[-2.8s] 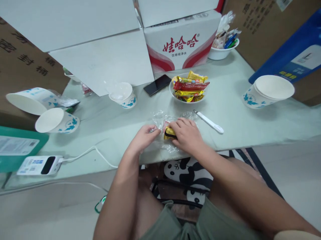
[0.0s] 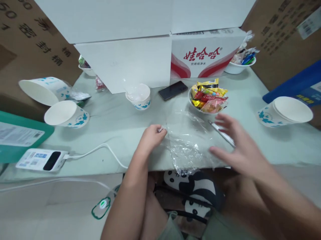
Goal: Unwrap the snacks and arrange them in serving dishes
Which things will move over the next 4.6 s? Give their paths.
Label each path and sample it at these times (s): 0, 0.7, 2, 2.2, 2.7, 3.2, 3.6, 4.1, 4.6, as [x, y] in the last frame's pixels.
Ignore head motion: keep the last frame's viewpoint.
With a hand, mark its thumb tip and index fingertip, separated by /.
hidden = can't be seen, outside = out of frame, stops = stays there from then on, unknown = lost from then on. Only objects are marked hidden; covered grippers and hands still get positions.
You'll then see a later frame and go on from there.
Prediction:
clear plastic wrap sheet: [188, 142] [191, 139] [191, 136] [192, 138] [196, 142] [192, 141] [194, 154] [192, 138] [197, 139]
left hand: [164, 131]/[159, 135] [176, 123]/[172, 131] [168, 133]/[161, 119] [167, 139]/[166, 120] [174, 132]/[170, 112] [186, 138]/[187, 133] [179, 130]/[180, 141] [175, 131]/[167, 116] [194, 144]/[196, 144]
right hand: [207, 139]/[213, 112] [212, 135]/[216, 121] [215, 137]/[225, 125] [230, 137]/[233, 127] [194, 144]/[191, 143] [199, 137]/[193, 131] [206, 138]/[201, 149] [196, 140]/[199, 141] [200, 140]/[195, 141]

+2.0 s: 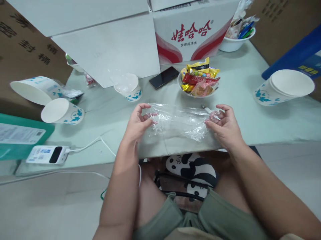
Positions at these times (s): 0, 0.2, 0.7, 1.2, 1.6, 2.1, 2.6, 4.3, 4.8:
clear plastic wrap sheet: [179, 122] [180, 124] [184, 127] [179, 126] [181, 138] [180, 124] [186, 124] hidden hidden
left hand: [156, 121]/[148, 108] [154, 127]/[153, 109] [159, 119]/[156, 100] [174, 125]/[175, 120] [165, 117]/[168, 128] [164, 119]/[155, 105] [181, 130]/[184, 130] [126, 109]/[126, 112] [128, 109]/[127, 112]
right hand: [205, 121]/[214, 109] [220, 120]/[223, 110] [181, 130]/[180, 130] [186, 123]/[182, 118] [193, 123]/[189, 134] [184, 126]/[188, 126] [186, 125]/[183, 127] [134, 100]/[138, 93] [134, 96]/[139, 94]

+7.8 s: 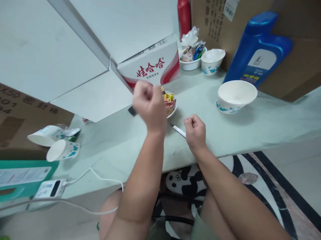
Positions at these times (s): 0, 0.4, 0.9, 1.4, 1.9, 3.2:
yellow snack packet with black stripe: hidden [163, 90] [194, 62] [193, 51] hidden hidden
pink snack packet: [170, 107] [169, 108] [200, 76] [201, 61] [206, 56] hidden
clear bowl of snacks: [168, 105] [166, 103] [195, 74] [195, 60] [192, 71] [192, 71]
left hand: [152, 84]/[154, 92] [172, 117]/[165, 100] [202, 85]/[195, 72] [205, 69]/[194, 59] [175, 82]/[169, 85] [67, 165]/[66, 181]
right hand: [185, 118]/[189, 126] [174, 116]/[178, 109] [188, 112]/[193, 106] [189, 114]/[192, 108] [184, 116]/[191, 122] [80, 154]/[72, 153]

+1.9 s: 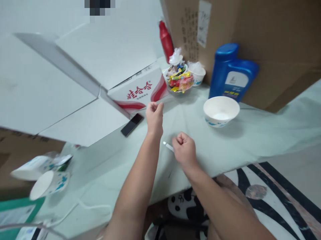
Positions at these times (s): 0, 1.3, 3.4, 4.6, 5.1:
white square dish: hidden [30, 169] [72, 138] hidden hidden
wrapped bundles of colorful snacks: hidden [21, 165] [65, 132] [67, 149] [67, 149]
left hand: [162, 106]/[157, 109] [51, 208]/[48, 228] [101, 186]/[109, 182] [97, 182]/[106, 182] [86, 185]/[80, 197]
right hand: [173, 140]/[181, 146] [70, 188]/[61, 187] [79, 145]/[80, 143] unknown

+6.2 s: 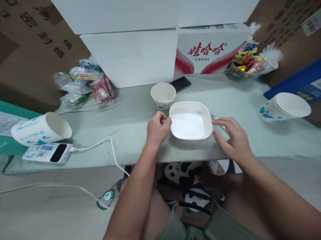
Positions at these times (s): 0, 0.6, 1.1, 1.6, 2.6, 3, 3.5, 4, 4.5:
white utility knife: [216, 120] hidden hidden hidden [224, 129] [237, 121] [205, 127] [239, 125] [239, 125]
bundle of red snack sticks: [104, 90] [104, 90] [104, 92] [179, 93] [193, 122] [190, 120] [185, 115] [165, 108] [189, 126]
left hand: [168, 118]/[165, 123] [161, 115]/[158, 121] [157, 122]/[157, 124] [161, 117]/[158, 123] [193, 135]/[194, 122] [191, 133]/[193, 122] [193, 130]/[191, 118] [175, 117]/[159, 106] [194, 130]/[183, 112]
right hand: [212, 133]/[209, 127] [178, 122]/[172, 120] [107, 100]/[102, 95] [180, 110]/[185, 90] [231, 135]/[228, 134] [246, 137]/[235, 130] [220, 148]/[207, 132] [246, 143]/[242, 124] [234, 130]/[238, 123]

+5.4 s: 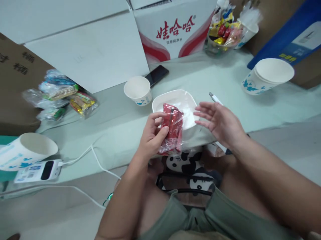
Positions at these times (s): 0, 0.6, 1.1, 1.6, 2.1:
bundle of red snack sticks: [172, 127] [173, 119] [174, 96] [173, 104] [182, 103]
left hand: [171, 127]/[166, 118] [164, 118]/[157, 107] [159, 94]/[158, 98] [139, 83]/[150, 81] [162, 97]/[166, 90]
right hand: [207, 102]/[197, 105] [177, 121]/[186, 101] [175, 102]/[190, 75] [177, 89]/[177, 92] [170, 103]/[186, 86]

